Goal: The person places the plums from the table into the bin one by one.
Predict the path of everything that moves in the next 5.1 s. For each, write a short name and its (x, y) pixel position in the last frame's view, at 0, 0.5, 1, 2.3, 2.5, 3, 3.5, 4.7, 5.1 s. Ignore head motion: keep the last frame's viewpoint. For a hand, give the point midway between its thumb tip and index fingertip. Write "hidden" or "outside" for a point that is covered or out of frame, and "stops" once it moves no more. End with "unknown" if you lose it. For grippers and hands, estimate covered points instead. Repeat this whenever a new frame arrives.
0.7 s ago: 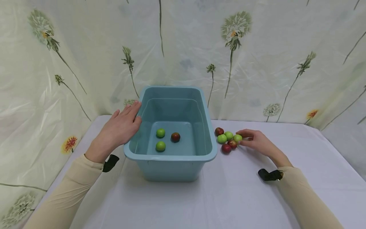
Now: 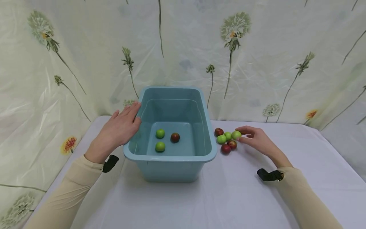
green plum: (236, 135) (233, 131) (229, 123) (212, 100) (208, 96) (197, 93) (186, 97) (171, 152) hidden
right hand: (241, 134) (237, 130) (234, 122) (219, 99) (215, 97) (204, 94) (193, 97) (183, 107) (188, 105)

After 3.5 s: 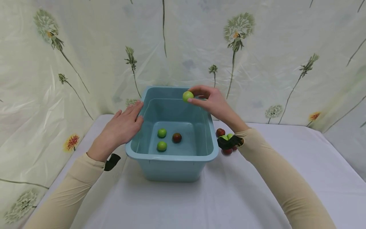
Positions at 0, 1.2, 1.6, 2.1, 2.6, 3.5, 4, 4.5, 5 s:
green plum: (188, 97) (173, 152) hidden hidden hidden hidden hidden hidden hidden
right hand: (195, 97) (186, 107) (190, 105) (202, 102) (217, 102) (232, 112) (237, 120) (238, 130) (236, 134)

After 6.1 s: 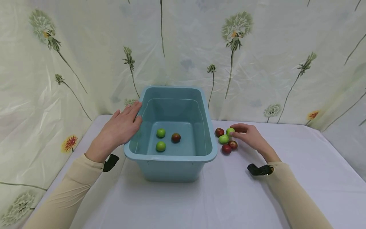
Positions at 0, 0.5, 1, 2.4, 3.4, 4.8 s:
green plum: (230, 132) (230, 126) (228, 119) (219, 98) (199, 93) (176, 111)
right hand: (235, 130) (234, 124) (234, 118) (226, 96) (207, 93) (183, 111)

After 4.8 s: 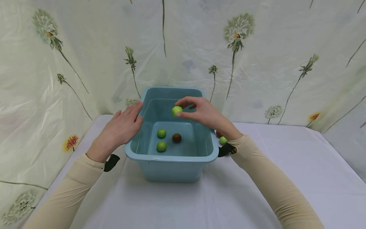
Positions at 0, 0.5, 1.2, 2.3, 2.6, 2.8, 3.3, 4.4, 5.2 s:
green plum: (177, 111) (168, 126) (153, 149) stops
dark red plum: (219, 134) (219, 134) (219, 134) (219, 134) (219, 134) (219, 134) (219, 134) (220, 133) (221, 127)
right hand: (184, 111) (187, 109) (203, 103) (226, 113) (226, 118) (227, 121) (227, 127) (226, 131) (227, 125)

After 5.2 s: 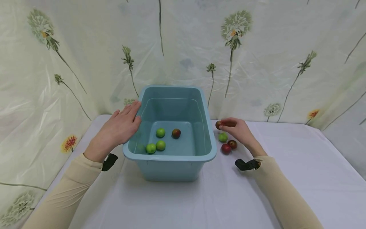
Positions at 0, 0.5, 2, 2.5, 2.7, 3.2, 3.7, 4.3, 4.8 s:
dark red plum: (220, 125) (220, 118) (218, 101) (213, 99) (211, 99) (202, 97) (196, 96) (185, 99) (178, 106)
right hand: (225, 124) (226, 117) (225, 101) (222, 99) (219, 99) (212, 96) (206, 95) (195, 98) (188, 104)

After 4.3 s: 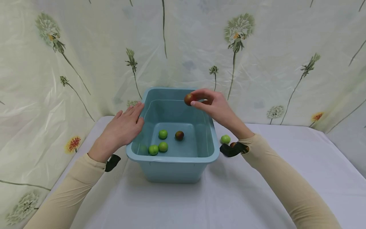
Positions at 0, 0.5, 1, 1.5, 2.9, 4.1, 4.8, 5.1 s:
dark red plum: (190, 100) (182, 106) (180, 146) (180, 146) (180, 146) (180, 146) hidden hidden
right hand: (198, 100) (191, 106) (189, 110) (192, 109) (223, 114) (230, 132) (230, 137) (231, 137)

